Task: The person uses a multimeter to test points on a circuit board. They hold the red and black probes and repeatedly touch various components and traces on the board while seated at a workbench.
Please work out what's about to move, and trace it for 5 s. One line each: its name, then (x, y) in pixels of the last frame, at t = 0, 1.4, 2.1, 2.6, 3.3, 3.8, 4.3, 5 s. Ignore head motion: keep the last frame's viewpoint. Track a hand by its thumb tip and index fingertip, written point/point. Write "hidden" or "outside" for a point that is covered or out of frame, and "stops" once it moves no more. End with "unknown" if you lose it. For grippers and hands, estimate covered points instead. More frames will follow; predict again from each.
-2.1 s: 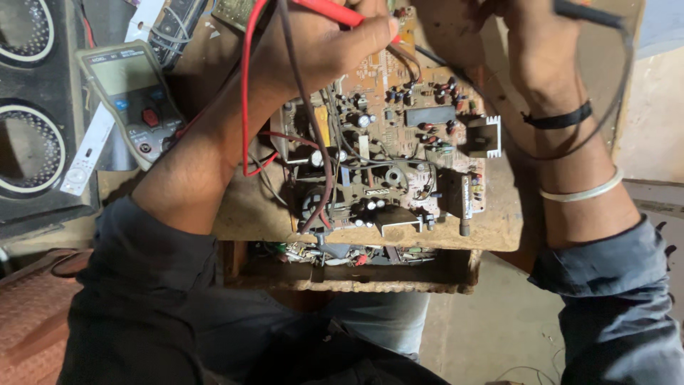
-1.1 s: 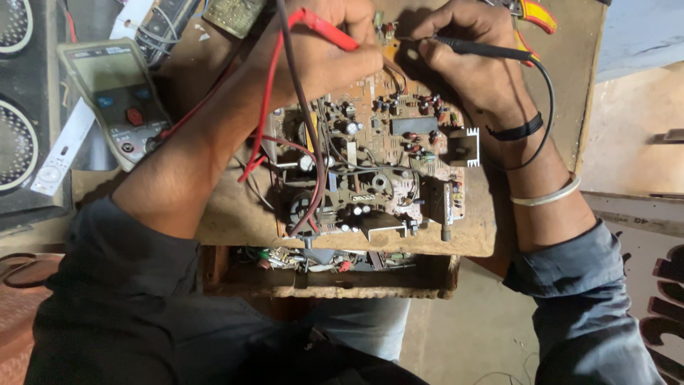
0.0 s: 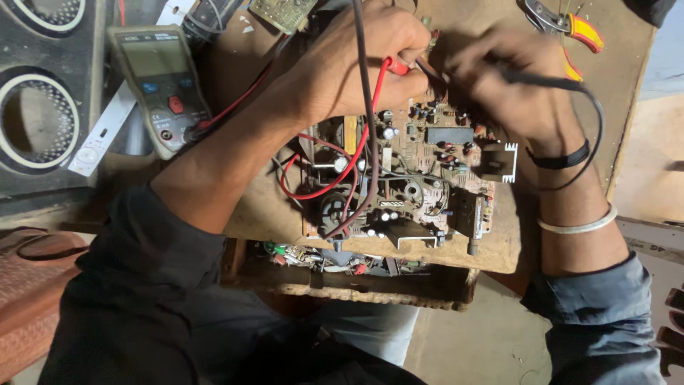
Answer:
red multimeter probe: (399, 66) (382, 64) (378, 67) (382, 74) (375, 82) (371, 83) (372, 83) (368, 71)
black multimeter probe: (529, 78) (590, 74) (582, 74) (600, 82) (629, 98) (623, 96) (619, 95) (614, 96)
left hand: (412, 80)/(400, 60) (402, 79)/(369, 63) (403, 79)/(373, 65) (411, 90)/(385, 76) (398, 99)/(374, 87) (395, 97)/(370, 85) (395, 100)/(370, 90) (415, 86)/(380, 89)
right hand: (476, 63)/(470, 60) (537, 67)/(525, 76) (531, 71)/(517, 77) (552, 71)/(532, 80) (587, 70)/(561, 77) (579, 73)/(555, 83) (580, 73)/(559, 79) (581, 57)/(548, 82)

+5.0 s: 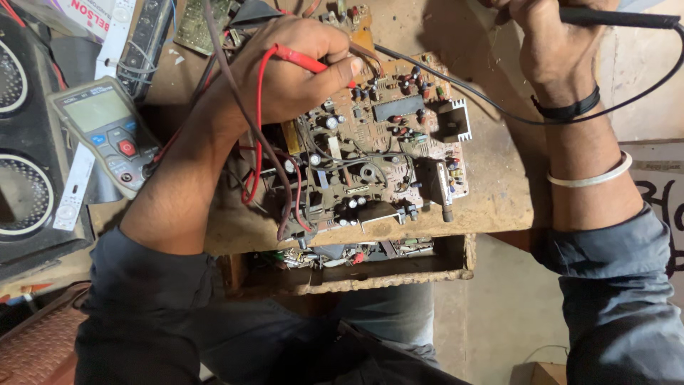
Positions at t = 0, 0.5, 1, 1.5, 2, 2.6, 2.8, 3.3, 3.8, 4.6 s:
red multimeter probe: (305, 62) (308, 64) (321, 43) (322, 55) (338, 30) (335, 35) (324, 32) (328, 33) (324, 35) (319, 16)
black multimeter probe: (596, 17) (595, 14) (549, 25) (503, 35) (524, 14) (461, 56) (439, 78) (439, 78) (534, 59) outside
left hand: (357, 65)/(323, 76) (364, 72)/(329, 74) (367, 67)/(327, 64) (352, 70)/(339, 60) (356, 60)/(357, 45) (346, 66)/(347, 55) (341, 66)/(338, 56) (341, 67)/(340, 60) (343, 70)/(338, 58) (345, 54)/(357, 45)

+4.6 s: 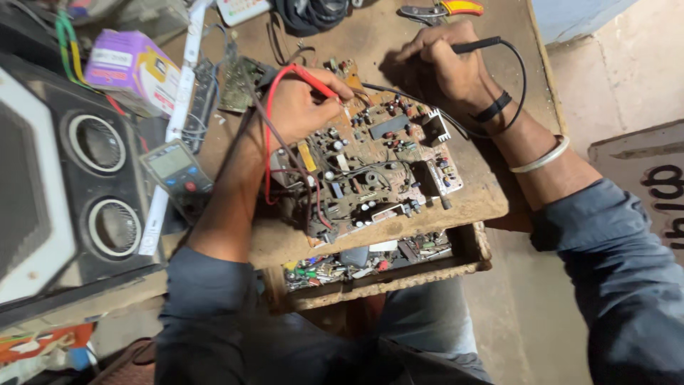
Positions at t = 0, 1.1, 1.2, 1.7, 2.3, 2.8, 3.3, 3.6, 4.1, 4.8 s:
red multimeter probe: (317, 83) (310, 76) (312, 79) (313, 78) (316, 81) (315, 83) (315, 83) (317, 85) (317, 94) (292, 74)
black multimeter probe: (468, 47) (390, 78) (390, 79) (384, 84) (389, 79) (390, 81) (386, 89) (387, 94) (385, 88) (382, 82)
left hand: (338, 105)/(346, 98) (334, 99)/(332, 101) (336, 99)/(332, 100) (336, 98)/(335, 99) (336, 101)/(335, 101) (338, 101)/(336, 103) (338, 101)/(335, 101) (340, 102)/(337, 101) (341, 112)/(340, 109) (299, 72)/(303, 80)
right hand: (431, 46)/(406, 56) (361, 80)/(357, 63) (362, 86)/(360, 66) (359, 79)/(365, 66) (357, 72)/(370, 64) (357, 84)/(366, 70) (354, 83)/(365, 72) (356, 86)/(368, 74) (375, 97)/(355, 67) (378, 68)/(383, 57)

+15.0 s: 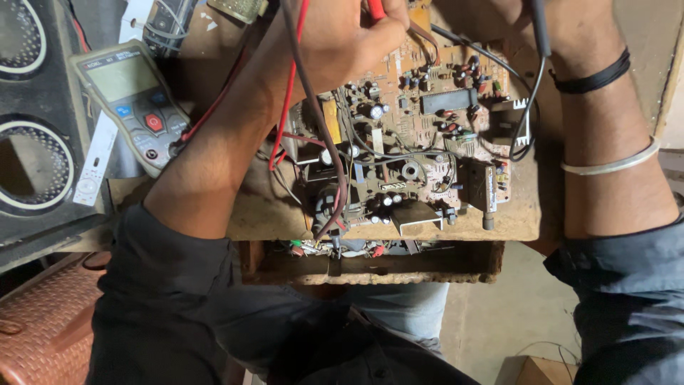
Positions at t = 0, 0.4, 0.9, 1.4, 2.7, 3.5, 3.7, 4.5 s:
red multimeter probe: (376, 9) outside outside outside outside outside outside outside
black multimeter probe: (540, 24) (516, 5) (495, 19) outside hidden outside outside (580, 3)
left hand: (388, 10)/(382, 16) (397, 18)/(392, 21) (396, 17)/(382, 19) (399, 20)/(382, 22) (399, 14)/(401, 17) (389, 16)/(392, 18) (387, 17)/(393, 15) (407, 22)/(407, 17)
right hand: (449, 12)/(456, 15) (459, 7)/outside (455, 17)/outside (468, 14)/outside unknown

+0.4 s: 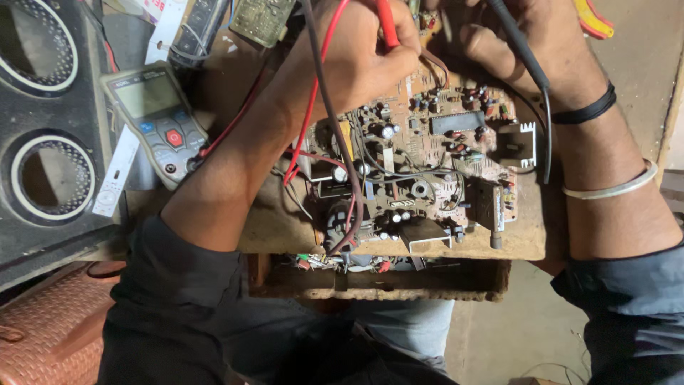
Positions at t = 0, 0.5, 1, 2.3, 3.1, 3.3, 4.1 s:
red multimeter probe: (387, 22) (387, 25) (388, 24) (384, 8) (377, 17) (378, 19) (385, 10)
black multimeter probe: (515, 38) (496, 51) (522, 30) hidden (575, 31) (580, 29) (574, 37)
left hand: (406, 48)/(401, 50) (404, 47)/(392, 49) (408, 50)/(392, 51) (407, 45)/(409, 47) (398, 46)/(401, 48) (397, 47)/(402, 45) (414, 52)/(415, 47)

